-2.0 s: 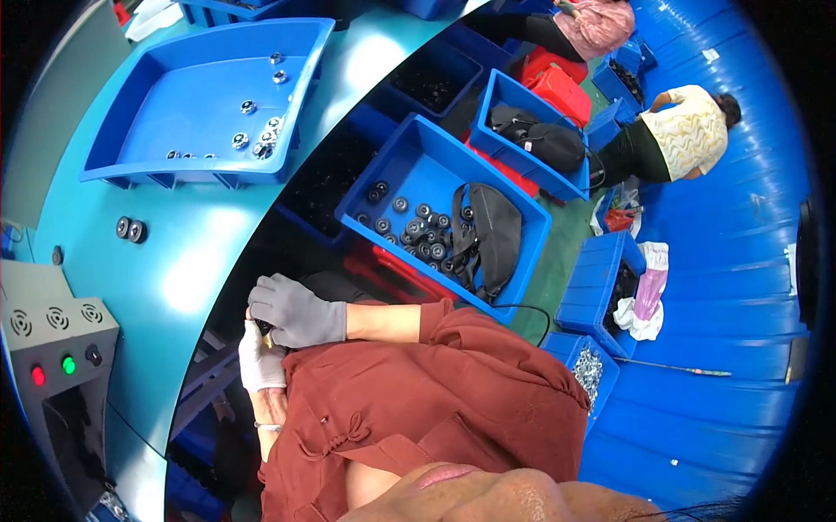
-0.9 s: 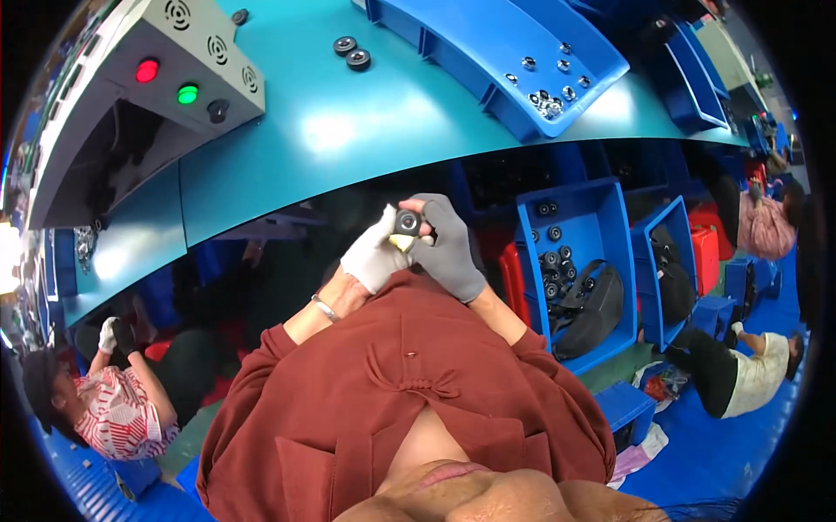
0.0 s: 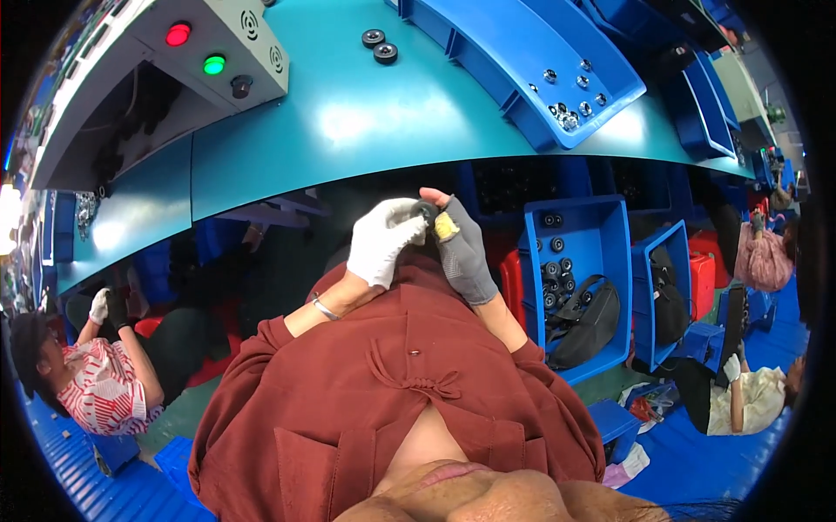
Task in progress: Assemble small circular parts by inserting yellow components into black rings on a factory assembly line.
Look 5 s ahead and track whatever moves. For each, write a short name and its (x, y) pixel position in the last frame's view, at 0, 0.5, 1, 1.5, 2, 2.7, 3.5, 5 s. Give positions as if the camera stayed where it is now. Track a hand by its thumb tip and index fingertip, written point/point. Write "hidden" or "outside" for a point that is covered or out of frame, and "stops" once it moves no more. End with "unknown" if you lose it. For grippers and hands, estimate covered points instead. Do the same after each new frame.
black wheel with chrome hub: (426, 213) (424, 220) (421, 217) (422, 225) (430, 214) (401, 131) (411, 65) (413, 61)
left hand: (417, 220)/(420, 204) (419, 220)/(423, 215) (422, 224)/(420, 215) (424, 236)/(420, 227) (416, 211)/(424, 212) (382, 113)/(409, 124) (186, 101)/(184, 95) (342, 144)/(360, 135)
right hand: (441, 219)/(426, 192) (440, 216)/(423, 210) (437, 219)/(426, 211) (431, 213)/(425, 222) (451, 197)/(433, 207) (410, 146)/(403, 115) (421, 86)/(416, 60) (530, 97)/(519, 75)

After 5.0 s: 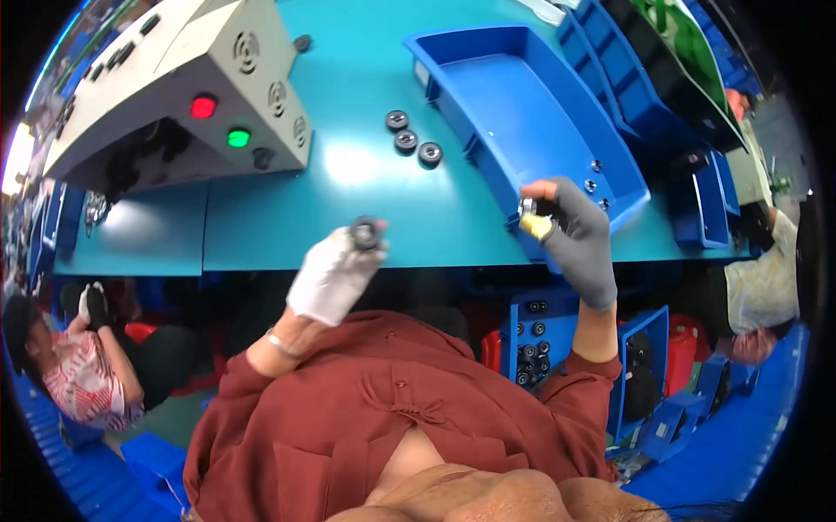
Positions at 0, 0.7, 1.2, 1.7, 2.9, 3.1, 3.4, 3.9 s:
black rubber ring: (366, 234) (400, 243) (406, 245) (415, 245) (411, 245) (401, 251) (399, 221) (394, 241)
chrome hub: (528, 207) (441, 246) (443, 246) (434, 252) (409, 255) (405, 256) hidden hidden
left hand: (347, 238)/(365, 228) (378, 246)/(408, 236) (400, 252)/(408, 225) (421, 268)/(397, 210) (411, 252)/(414, 241) (405, 255)/(400, 240) (393, 218)/(398, 208) (393, 241)/(393, 228)
right hand: (528, 221)/(522, 196) (444, 258)/(437, 234) (447, 257)/(443, 236) (439, 261)/(427, 241) (422, 261)/(423, 235) (412, 262)/(410, 240) (409, 233)/(408, 217) (419, 262)/(423, 243)

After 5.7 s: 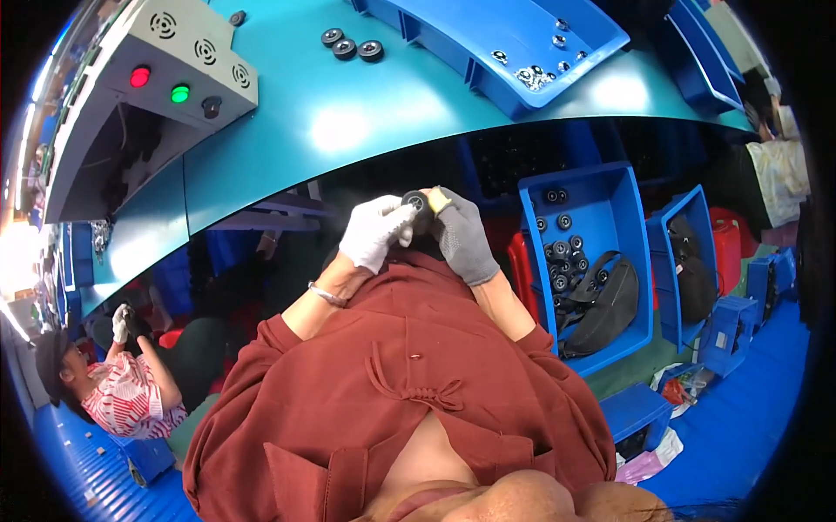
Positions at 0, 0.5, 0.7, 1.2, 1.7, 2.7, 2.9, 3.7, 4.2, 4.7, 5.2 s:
black rubber ring: (415, 205) (418, 212) (415, 214) (413, 217) (416, 204) (417, 210) (419, 209) (410, 203) (384, 177) (424, 176) hidden
left hand: (410, 208)/(412, 216) (411, 208)/(420, 212) (402, 199)/(423, 204) (397, 197)/(419, 205) (403, 196)/(421, 204) (401, 204)/(410, 210) (401, 205)/(411, 208) (404, 211)/(411, 212) (381, 195)/(385, 183) (384, 208)/(387, 211) (380, 214)/(386, 218)
right hand: (432, 200)/(416, 197) (414, 228)/(410, 195) (416, 225)/(415, 199) (415, 226)/(413, 203) (423, 215)/(412, 192) (432, 203)/(417, 204) (430, 205)/(417, 201) (409, 218)/(403, 179) (386, 177)/(384, 172) (410, 181)/(401, 168) (334, 60)/(331, 38)

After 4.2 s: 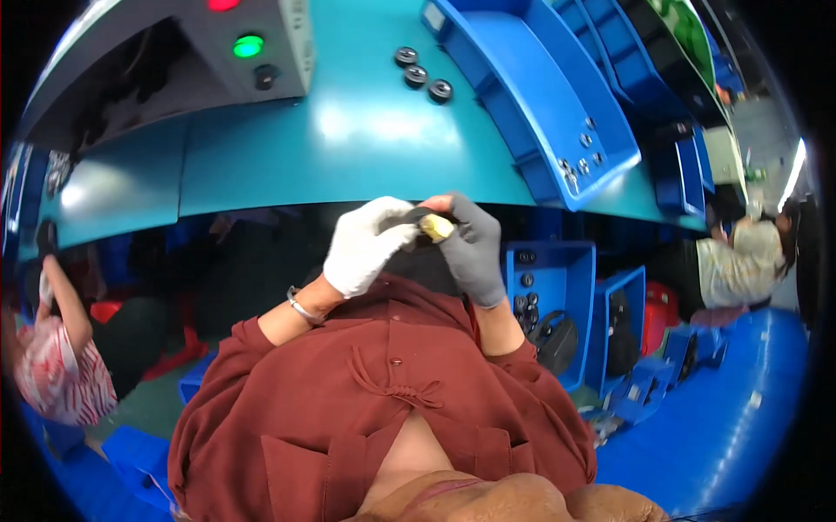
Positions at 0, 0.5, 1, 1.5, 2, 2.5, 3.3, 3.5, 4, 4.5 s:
black rubber ring: (418, 217) (455, 227) hidden hidden hidden hidden hidden hidden hidden hidden
left hand: (410, 233)/(413, 221) (392, 238)/(391, 240) (381, 240)/(383, 244) (371, 237)/(375, 239) (374, 237)/(376, 239) (369, 233)/(371, 235) (171, 83)/(162, 68) (174, 67)/(166, 50) (197, 70)/(192, 51) (188, 91)/(179, 76)
right hand: (426, 220)/(420, 213) (442, 228)/(434, 212) (385, 72)/(390, 48) (418, 111)/(404, 107) (500, 197)/(487, 181) (443, 181)/(446, 169) (543, 160)/(529, 122) (536, 147)/(534, 129) (536, 149)/(538, 145) (572, 130)/(560, 124)

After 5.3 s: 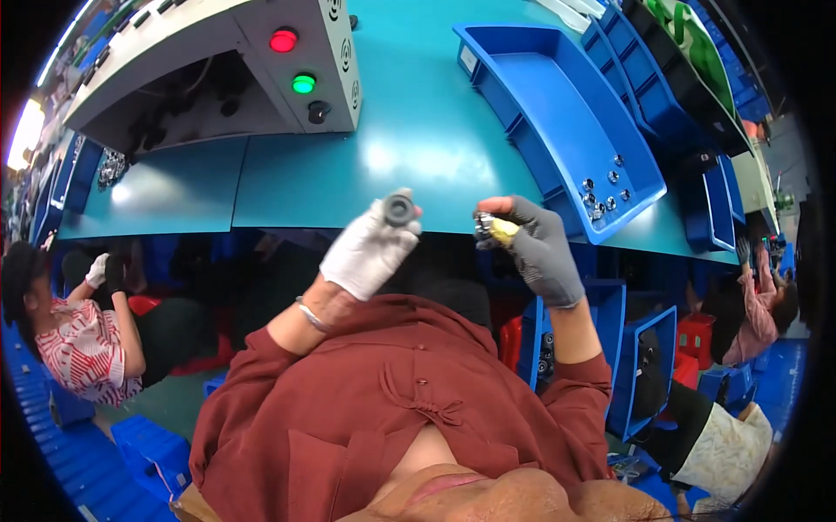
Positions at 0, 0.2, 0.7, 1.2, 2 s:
black rubber ring: (398, 209) (421, 221) (427, 227) (424, 228) (428, 235)
chrome hub: (482, 224) (469, 224) (469, 241) (465, 241) (459, 240)
left hand: (367, 197)/(402, 192) (396, 213)/(429, 205) (404, 219)/(434, 211) (416, 229)/(424, 200) (434, 258)/(426, 217)
right hand: (501, 225)/(484, 209) (482, 227)/(467, 215) (483, 243)/(468, 229) (479, 243)/(464, 230) (468, 245)/(459, 228)

